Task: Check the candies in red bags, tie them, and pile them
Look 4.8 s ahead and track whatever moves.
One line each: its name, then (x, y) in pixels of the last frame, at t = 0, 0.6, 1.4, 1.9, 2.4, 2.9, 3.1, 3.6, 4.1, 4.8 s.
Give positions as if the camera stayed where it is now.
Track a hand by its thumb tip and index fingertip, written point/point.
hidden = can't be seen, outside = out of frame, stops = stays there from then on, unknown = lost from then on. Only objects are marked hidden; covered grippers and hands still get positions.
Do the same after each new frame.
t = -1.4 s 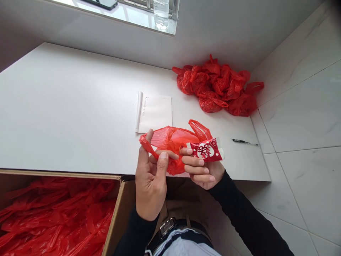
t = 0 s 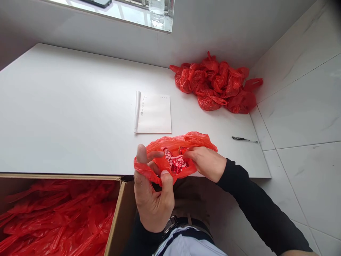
red plastic bag of candies: (175, 156) (177, 151) (173, 147) (177, 146) (177, 146) (176, 147) stops
pink and gold candy packet: hidden hidden (178, 154) (186, 155) stops
left hand: (170, 171)/(137, 152) (168, 168)/(145, 142) (170, 157)/(151, 136) (178, 162)/(162, 137) stops
right hand: (193, 162)/(188, 165) (184, 142)/(183, 143) (185, 146)/(183, 149) (187, 141)/(185, 147) (186, 141)/(184, 147) (185, 142)/(184, 148) (186, 141)/(184, 148) (185, 142)/(182, 148) stops

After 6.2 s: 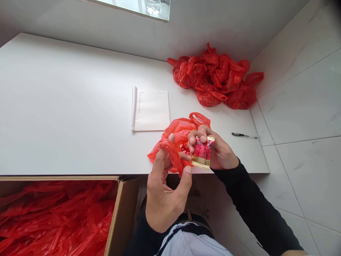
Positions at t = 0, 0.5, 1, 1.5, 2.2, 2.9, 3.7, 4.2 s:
red plastic bag of candies: (178, 139) (180, 140) (180, 140) (180, 140) (173, 150) (178, 158) (181, 157) (183, 156)
pink and gold candy packet: (202, 152) (195, 148) (195, 151) (195, 151) (186, 136) hidden hidden hidden
left hand: (191, 167)/(173, 138) (194, 168)/(174, 138) (189, 166)/(169, 138) (189, 165)/(167, 137) (178, 166)/(132, 141) (175, 178)/(149, 159) (174, 177)/(151, 159) (179, 179)/(155, 154)
right hand: (207, 134)/(205, 143) (196, 134)/(195, 137) (193, 136)/(191, 137) (192, 137)/(190, 138) (192, 134)/(189, 133) (191, 156)/(183, 152) (200, 151)/(196, 154) (200, 150)/(197, 150)

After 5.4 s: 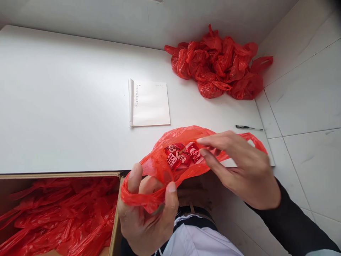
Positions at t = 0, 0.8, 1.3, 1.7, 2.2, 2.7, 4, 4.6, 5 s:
red plastic bag of candies: (178, 156) (185, 165) (201, 249) hidden (199, 144) (192, 142) (185, 140) stops
left hand: (170, 182)/(137, 164) (154, 213)/(136, 217) unknown
right hand: (207, 153)/(198, 144) (263, 158)/(265, 141) unknown

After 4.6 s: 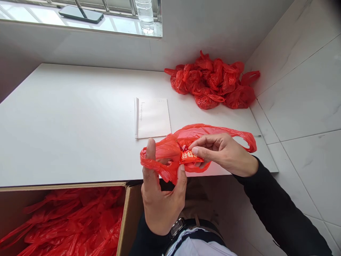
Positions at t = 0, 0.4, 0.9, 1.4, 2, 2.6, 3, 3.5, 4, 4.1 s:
red plastic bag of candies: (181, 149) (181, 149) (181, 149) (182, 151) (184, 148) (183, 150) (184, 148) (188, 143) stops
orange-red candy with gold lettering: (189, 156) (189, 156) (191, 155) (187, 155) (187, 165) (187, 167) (184, 158) (185, 153) (186, 156) (186, 156)
left hand: (184, 167)/(148, 144) (183, 168)/(148, 145) (183, 169)/(149, 146) (182, 165)/(148, 141) (183, 164)/(157, 138) (179, 162)/(151, 137) (180, 162)/(151, 139) (186, 164)/(165, 139) (189, 166)/(186, 150) (189, 166)/(186, 151)
right hand: (192, 153)/(189, 153) (193, 152)/(191, 154) (195, 147)/(187, 147) (192, 155)/(187, 153) (186, 159)/(187, 154) (190, 162)/(182, 153) (189, 156)/(191, 153) (191, 155)/(192, 146) (191, 157)/(195, 154) (192, 157)/(195, 155)

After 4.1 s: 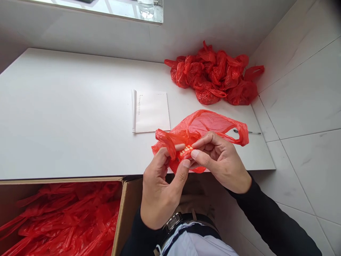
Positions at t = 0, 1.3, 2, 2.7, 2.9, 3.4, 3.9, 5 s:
red plastic bag of candies: (192, 137) (193, 141) (190, 143) (181, 147) (177, 146) (181, 158) hidden (140, 176)
orange-red candy with gold lettering: (186, 151) (195, 154) (191, 155) (190, 139) (184, 139) hidden hidden hidden
left hand: (189, 162)/(187, 146) (190, 166)/(175, 136) (192, 160)/(161, 129) (152, 166)/(127, 140) (165, 160)/(124, 143) (141, 132)/(150, 133) unknown
right hand: (193, 153)/(196, 150) (200, 146)/(203, 153) (198, 154)/(199, 159) (224, 137)/(220, 128) (231, 133)/(248, 113) (258, 128)/(250, 125) unknown

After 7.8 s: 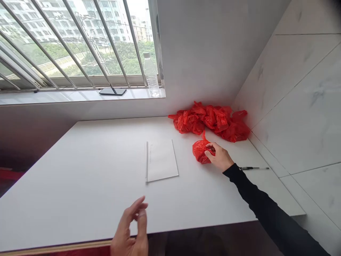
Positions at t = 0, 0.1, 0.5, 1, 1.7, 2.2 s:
red plastic bag of candies: (202, 151) (198, 169) (194, 194) (193, 194) (196, 196) (197, 201)
left hand: (145, 212)/(141, 201) (181, 202)/(183, 192) (191, 206)/(191, 193) (180, 206)/(179, 190) (159, 200)/(158, 198) (176, 200)/(174, 206)
right hand: (206, 151)/(206, 148) (204, 169)/(203, 165) (203, 198)/(196, 190) (203, 194)/(202, 187) (223, 179)/(223, 178) (205, 208)/(196, 207)

